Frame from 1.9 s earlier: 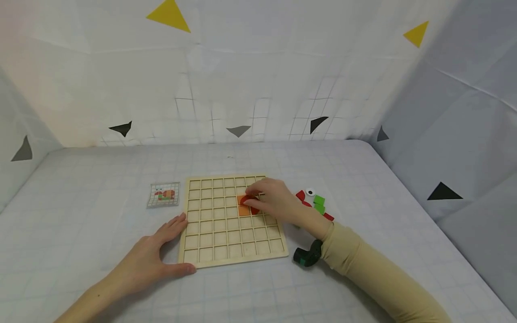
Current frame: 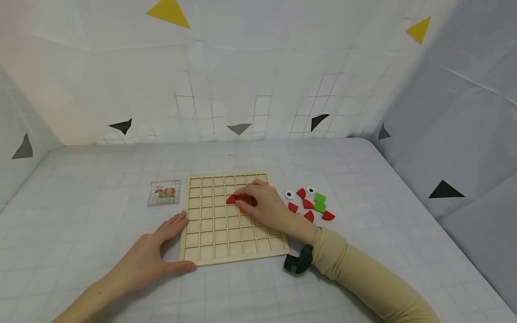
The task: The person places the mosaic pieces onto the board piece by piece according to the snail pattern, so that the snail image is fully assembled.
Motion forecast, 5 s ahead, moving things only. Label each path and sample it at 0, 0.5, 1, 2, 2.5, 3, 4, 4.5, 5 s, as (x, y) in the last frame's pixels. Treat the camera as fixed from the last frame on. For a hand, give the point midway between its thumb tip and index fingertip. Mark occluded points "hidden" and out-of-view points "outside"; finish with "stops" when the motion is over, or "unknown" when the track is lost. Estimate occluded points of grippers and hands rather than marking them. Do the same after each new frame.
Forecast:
red quarter-circle piece: (301, 193) (301, 193) (301, 193) (301, 193) (299, 191) (296, 187) (292, 187) (288, 181) (259, 182)
right hand: (241, 198) (241, 198) (242, 198) (301, 189) (299, 189) (299, 187) (299, 187) (293, 182) (265, 184)

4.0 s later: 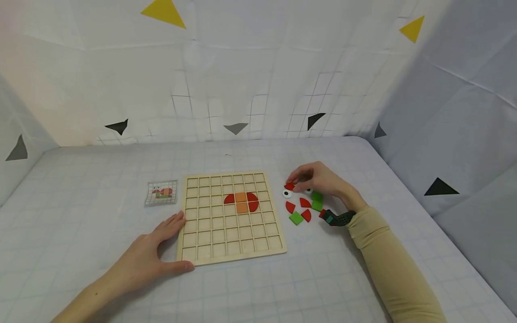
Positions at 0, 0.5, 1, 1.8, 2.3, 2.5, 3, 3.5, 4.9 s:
red quarter-circle piece: (289, 186) (285, 180) (256, 181) (230, 207) stops
red quarter-circle piece: (305, 203) (305, 203) (305, 203) (305, 203) (305, 203) (305, 203) (305, 203) hidden (296, 186)
right hand: (296, 186) (290, 181) (262, 183) (237, 208) (235, 209) (235, 209) (237, 209) (264, 194) (300, 186)

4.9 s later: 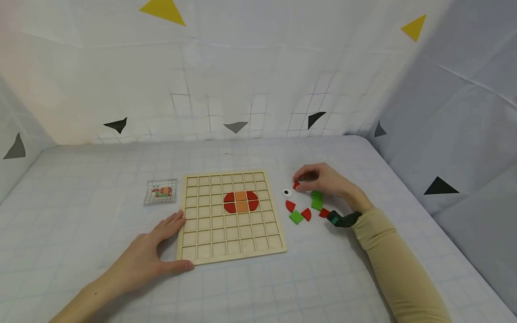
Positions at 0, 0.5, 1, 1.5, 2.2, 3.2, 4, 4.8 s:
red quarter-circle piece: (296, 185) (297, 185) (296, 183) (296, 180) (272, 192) (259, 204) (256, 213) (256, 214)
right hand: (300, 185) (300, 185) (301, 184) (299, 183) (275, 193) (262, 207) (258, 215) (261, 215)

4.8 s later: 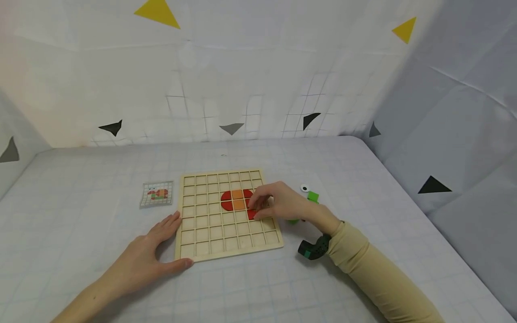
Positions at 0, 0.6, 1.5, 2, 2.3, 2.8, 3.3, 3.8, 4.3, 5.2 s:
green square piece: (313, 196) (312, 196) (312, 196) (308, 187) (307, 184) (306, 183) (291, 178) (270, 182) (251, 203) (241, 216)
right hand: (257, 215) (274, 197) (316, 191) (313, 186) (312, 184) (311, 181) (296, 176) (275, 182) (257, 201) (247, 214)

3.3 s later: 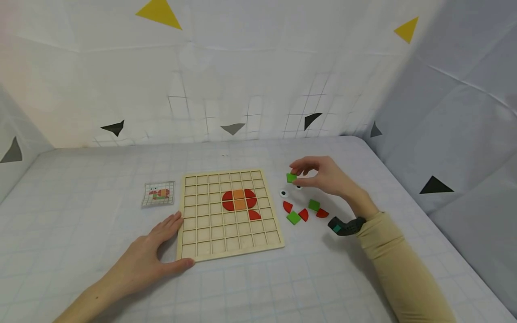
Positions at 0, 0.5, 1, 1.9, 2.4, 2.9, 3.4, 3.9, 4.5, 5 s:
green square piece: (292, 178) (271, 182) (252, 203) (242, 216) stops
green square piece: (314, 205) (314, 205) (314, 205) (314, 205) (314, 205) (314, 205) (314, 205) (314, 204) (308, 203) (304, 203)
right hand: (297, 176) (276, 182) (258, 201) (248, 214) (248, 215) (268, 197) (301, 187) (315, 195) (313, 199) (310, 200)

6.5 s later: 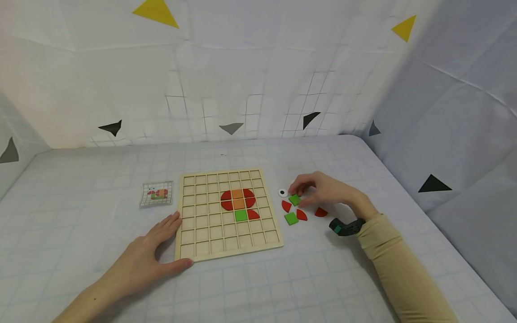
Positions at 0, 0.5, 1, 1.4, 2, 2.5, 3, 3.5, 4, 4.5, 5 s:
green square piece: (295, 199) (292, 199) (282, 196) (259, 203) (234, 215) (230, 217) stops
right hand: (298, 199) (297, 198) (287, 194) (265, 201) (240, 215) (236, 215) (236, 216) (236, 217) (236, 216) (270, 196) (289, 202)

